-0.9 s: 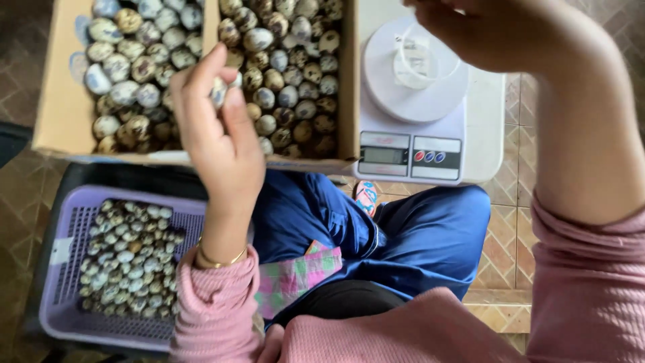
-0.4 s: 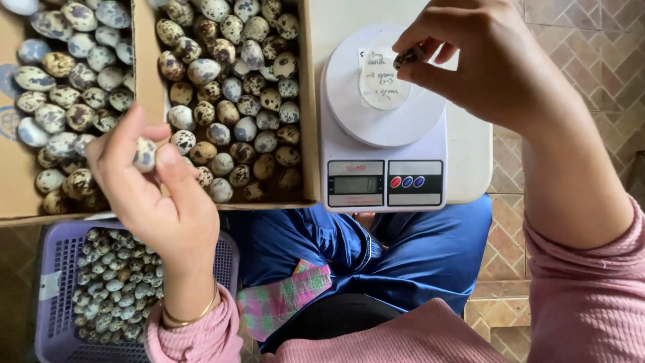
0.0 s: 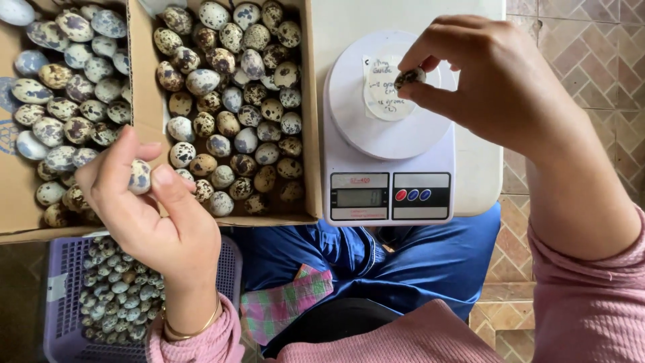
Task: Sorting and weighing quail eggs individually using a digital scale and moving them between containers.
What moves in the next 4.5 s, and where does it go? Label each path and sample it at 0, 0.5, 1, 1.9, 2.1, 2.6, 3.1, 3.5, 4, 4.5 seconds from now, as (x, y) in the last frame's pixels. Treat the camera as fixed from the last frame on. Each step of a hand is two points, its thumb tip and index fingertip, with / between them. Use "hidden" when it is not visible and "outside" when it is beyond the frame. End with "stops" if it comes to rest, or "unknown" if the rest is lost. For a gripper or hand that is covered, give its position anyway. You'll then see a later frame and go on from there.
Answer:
dark brown speckled quail egg: (409, 80) (393, 90) (392, 90) (392, 90) (392, 90) (392, 90) (392, 90) (392, 90) (392, 90) (384, 50)
pale quail egg with blue-gray blotches: (139, 176) (140, 176) (141, 177) (145, 176) (146, 175) (147, 170) (150, 171) (158, 173) (154, 183) (152, 187)
left hand: (154, 166)/(125, 132) (157, 164)/(129, 131) (156, 165)/(130, 130) (163, 164)/(139, 128) (164, 162)/(141, 128) (165, 157)/(140, 124) (168, 159)/(138, 127) (180, 163)/(146, 142) (186, 168)/(140, 153) (185, 172)/(125, 156)
right hand: (404, 89)/(411, 69) (392, 94)/(400, 79) (458, 36)/(461, 36) (493, 70)/(493, 65) (483, 74)/(484, 69) (478, 77)/(479, 70) (474, 75)/(473, 71) (473, 65)/(473, 59) (396, 87)/(412, 66) (374, 67)/(394, 45)

